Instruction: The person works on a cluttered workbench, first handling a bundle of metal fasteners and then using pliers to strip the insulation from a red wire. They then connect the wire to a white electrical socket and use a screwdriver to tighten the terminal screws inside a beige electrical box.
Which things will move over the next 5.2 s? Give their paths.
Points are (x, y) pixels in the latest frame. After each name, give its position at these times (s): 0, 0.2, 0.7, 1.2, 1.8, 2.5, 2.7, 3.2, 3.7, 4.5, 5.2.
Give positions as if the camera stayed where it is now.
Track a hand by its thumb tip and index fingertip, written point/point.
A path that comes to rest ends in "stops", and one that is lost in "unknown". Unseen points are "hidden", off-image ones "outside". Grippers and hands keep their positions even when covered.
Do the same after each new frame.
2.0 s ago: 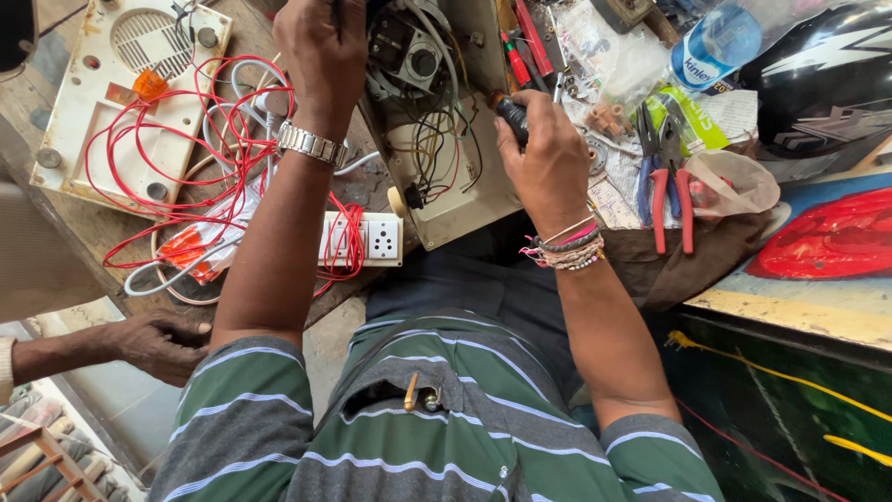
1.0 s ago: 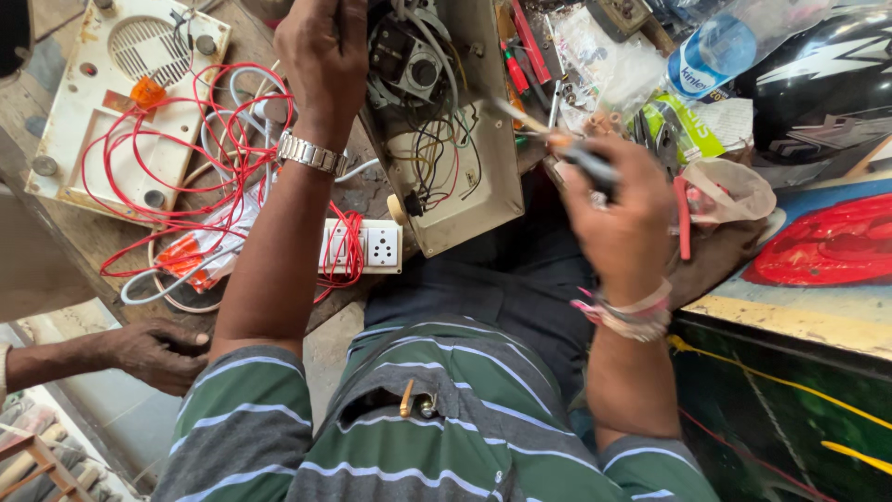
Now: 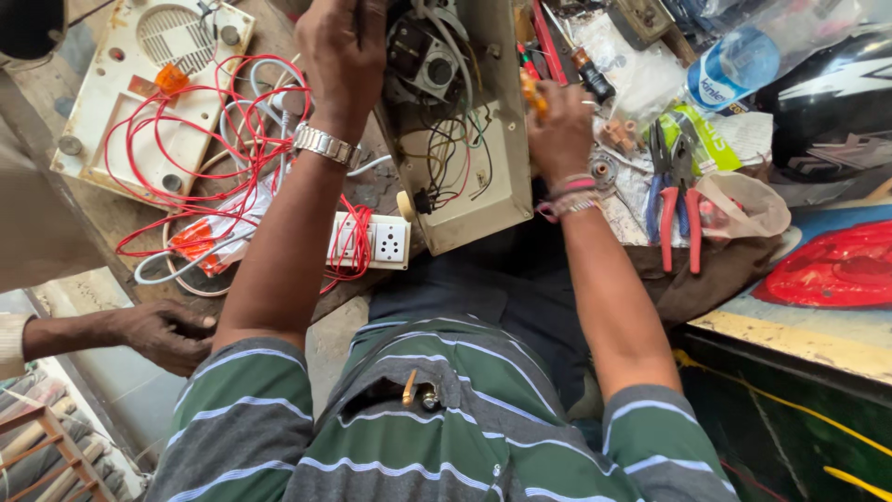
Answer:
orange-handled screwdriver: (530, 89) (577, 101) (612, 212) (525, 136) (519, 130) (521, 125) (520, 126) (507, 135) (513, 127) (496, 137) (493, 131)
left hand: outside/(366, 1) outside/(366, 11) outside/(366, 3) outside outside outside outside outside outside/(365, 0) outside/(363, 12) outside/(363, 20)
right hand: (538, 108)/(543, 86) (609, 119)/(617, 105) (651, 224)/(668, 214) (548, 137)/(563, 126) (541, 134)/(556, 123) (543, 127)/(559, 117) (543, 128)/(557, 118) (520, 146)/(536, 129) (515, 144)/(548, 109) (489, 135)/(525, 92) (502, 143)/(513, 108)

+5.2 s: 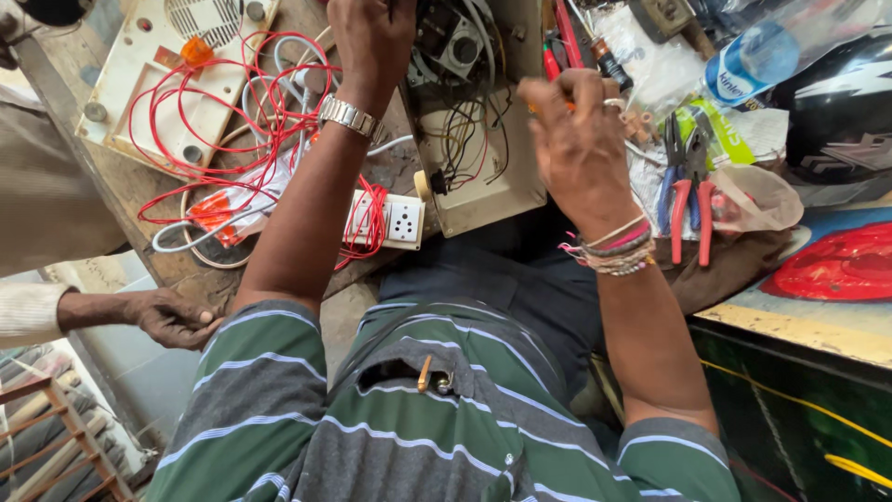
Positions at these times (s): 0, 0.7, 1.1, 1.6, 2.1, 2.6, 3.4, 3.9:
orange-handled screwdriver: (531, 96) (540, 107) (550, 108) (547, 107) (585, 106) (515, 143) (497, 131) (508, 134)
beige appliance housing with motor and wires: (471, 103) (470, 110) (470, 109) (474, 111) (493, 101) stops
left hand: outside/(391, 6) outside/(391, 6) outside outside outside/(412, 1) stops
right hand: (525, 126)/(538, 91) (528, 128)/(547, 85) (534, 119)/(572, 79) (550, 117)/(560, 95) (592, 134)/(598, 114) (520, 160)/(536, 146) (499, 144)/(514, 132) (513, 142)/(530, 133)

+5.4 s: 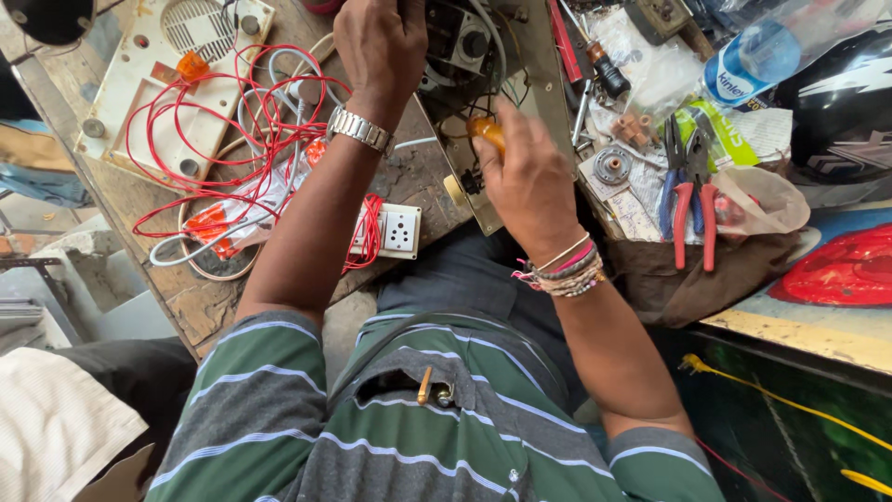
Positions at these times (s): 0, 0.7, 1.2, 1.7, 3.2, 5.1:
orange-handled screwdriver: (482, 130) hidden hidden (448, 116) (426, 76) hidden
beige appliance housing with motor and wires: (488, 98) (483, 89) (488, 91) (484, 87) (474, 128) hidden
left hand: outside/(403, 5) outside outside/(408, 1) outside (460, 184)/(447, 155) unknown
right hand: (473, 146)/(489, 108) (468, 155)/(484, 153) (478, 146)/(489, 142) (482, 102)/(469, 120) outside/(421, 56) (330, 29)/(348, 63)

